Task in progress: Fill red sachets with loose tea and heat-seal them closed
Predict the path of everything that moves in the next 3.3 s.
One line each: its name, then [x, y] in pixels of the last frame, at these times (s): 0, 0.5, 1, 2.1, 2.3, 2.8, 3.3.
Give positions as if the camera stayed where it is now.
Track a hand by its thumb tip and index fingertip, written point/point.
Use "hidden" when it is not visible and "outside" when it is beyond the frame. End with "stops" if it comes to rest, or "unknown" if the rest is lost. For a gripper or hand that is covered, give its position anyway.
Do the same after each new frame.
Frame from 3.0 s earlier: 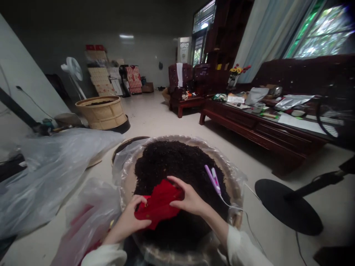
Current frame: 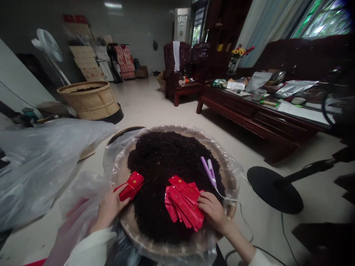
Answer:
loose stack of red sachets: [184, 203] [191, 202] [194, 203] [200, 222] stops
rubber-banded bundle of red sachets: [131, 187] [146, 184] [147, 188] [168, 195] [170, 202] [175, 202] [182, 237]
left hand: [128, 195]/[127, 184] [143, 189]/[138, 179] [145, 193]/[139, 183] [156, 203]/[168, 195] [167, 229]/[158, 185] [170, 209]/[168, 189] [171, 224]/[173, 229]
right hand: [202, 207]/[196, 205] [215, 210]/[203, 203] [179, 201]/[177, 184] [177, 192]/[177, 175] [179, 199]/[178, 181] [178, 214]/[179, 186] [186, 238]/[178, 208]

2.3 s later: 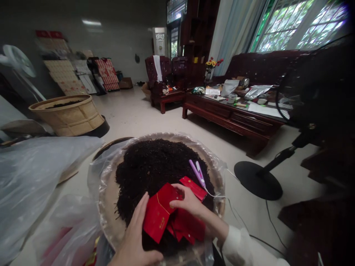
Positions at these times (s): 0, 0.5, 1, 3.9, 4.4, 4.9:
loose stack of red sachets: [187, 223] [187, 223] [187, 223] [193, 217] [187, 213] [190, 210]
rubber-banded bundle of red sachets: [161, 210] [164, 209] [173, 244] hidden hidden hidden
left hand: [160, 240]/[146, 195] [161, 218]/[157, 198] [162, 233]/[164, 238] unknown
right hand: [168, 206]/[168, 188] [169, 221]/[168, 192] [178, 243]/[169, 215] [200, 201]/[203, 190] [210, 237]/[199, 210] [204, 210]/[199, 210]

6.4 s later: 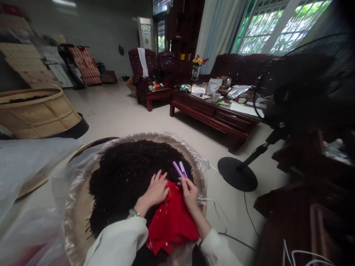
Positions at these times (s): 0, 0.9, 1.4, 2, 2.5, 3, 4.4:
loose stack of red sachets: [172, 218] [175, 225] [170, 227] stops
red sachet with gold label: hidden [159, 207] [144, 216] [140, 215] [136, 205] [133, 201] [119, 200]
left hand: [168, 186]/[168, 187] [154, 201]/[156, 205] [141, 206]/[144, 201] [138, 208]/[144, 205] [129, 203]/[136, 196] [129, 205]/[131, 191] [121, 200]/[116, 188]
right hand: [183, 179]/[179, 179] [177, 185]/[173, 186] [152, 204]/[145, 189] [143, 211]/[147, 212] [133, 215]/[146, 218] [128, 202]/[133, 211] [140, 163]/[150, 146]

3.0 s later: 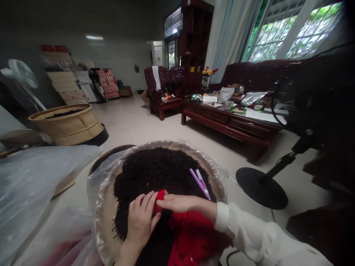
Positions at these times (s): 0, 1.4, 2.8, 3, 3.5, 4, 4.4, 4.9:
red sachet with gold label: [159, 202] [145, 201] [148, 194] [148, 195] [147, 196] [146, 197] [147, 197] [149, 195]
left hand: [154, 206]/[156, 193] [146, 201]/[142, 190] [148, 196]/[145, 184] [148, 197]/[145, 185] [148, 198]/[144, 185] [149, 198]/[143, 186] [149, 199]/[144, 186] [147, 203]/[144, 190]
right hand: [156, 202]/[159, 211] [160, 168]/[168, 153] [157, 188]/[149, 183] [157, 191]/[146, 184] [155, 189]/[145, 184] [151, 193]/[143, 189] [149, 200]/[152, 197] [155, 187]/[160, 192]

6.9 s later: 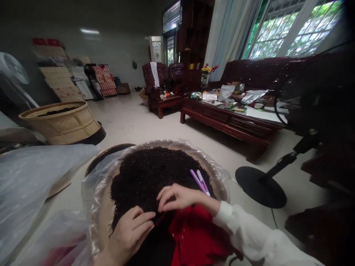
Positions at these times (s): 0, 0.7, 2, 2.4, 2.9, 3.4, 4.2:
red sachet with gold label: [159, 218] [155, 218] [151, 219] [149, 221] [145, 225] [152, 220] [154, 232]
left hand: [149, 222]/[153, 224] [147, 221]/[150, 222] [145, 225]/[151, 225] [158, 231]/[153, 208] [156, 231]/[154, 219] [158, 225]/[155, 209] [155, 205]/[159, 206]
right hand: [162, 204]/[159, 205] [178, 188]/[172, 177] [155, 230]/[160, 221] [153, 219]/[153, 218] [159, 198]/[161, 196] [157, 233]/[160, 224] [157, 208]/[155, 211]

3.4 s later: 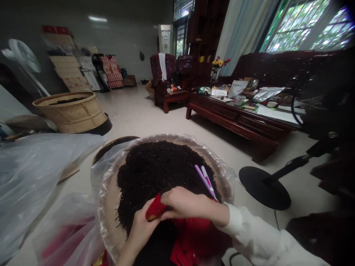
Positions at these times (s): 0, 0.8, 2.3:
red sachet with gold label: [156, 208] [159, 219] [165, 211]
left hand: [162, 214]/[159, 199] [160, 195]/[163, 196] [173, 198]/[170, 194]
right hand: [161, 220]/[164, 212] [162, 198]/[160, 200] [198, 177]/[201, 167]

